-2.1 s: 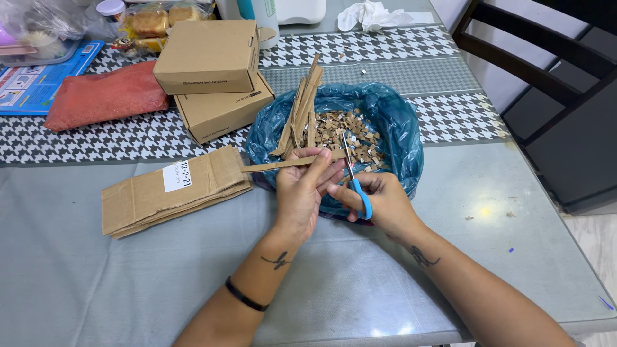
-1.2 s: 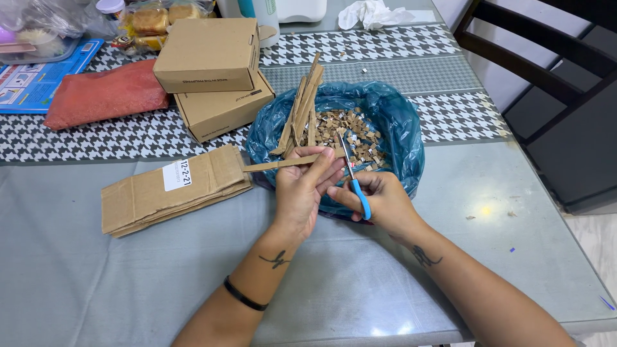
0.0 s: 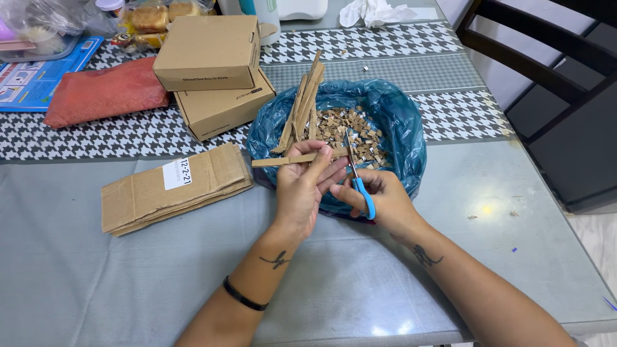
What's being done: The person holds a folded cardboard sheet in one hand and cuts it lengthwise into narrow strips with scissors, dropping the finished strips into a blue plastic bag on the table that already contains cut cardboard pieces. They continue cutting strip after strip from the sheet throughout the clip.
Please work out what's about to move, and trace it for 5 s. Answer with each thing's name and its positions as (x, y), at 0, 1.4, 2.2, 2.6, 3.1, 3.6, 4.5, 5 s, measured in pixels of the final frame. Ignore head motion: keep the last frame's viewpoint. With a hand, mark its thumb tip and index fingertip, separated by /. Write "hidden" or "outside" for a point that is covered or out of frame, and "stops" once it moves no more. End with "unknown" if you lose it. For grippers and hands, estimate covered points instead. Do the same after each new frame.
narrow cardboard strip: (300, 159) (302, 161) (306, 160) (306, 161) (305, 159) (310, 162) stops

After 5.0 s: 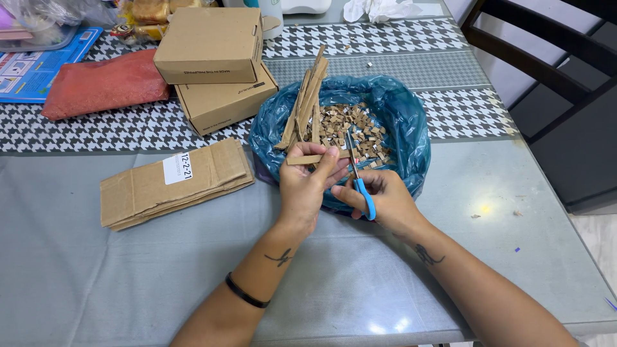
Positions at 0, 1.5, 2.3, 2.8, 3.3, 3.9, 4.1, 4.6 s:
left hand: (332, 150)/(325, 152) (334, 148)/(325, 148) (325, 146)/(316, 140) (338, 152)/(327, 143) (325, 146)/(316, 141) (330, 148)/(330, 145) (325, 148)/(327, 143) (331, 152)/(331, 146)

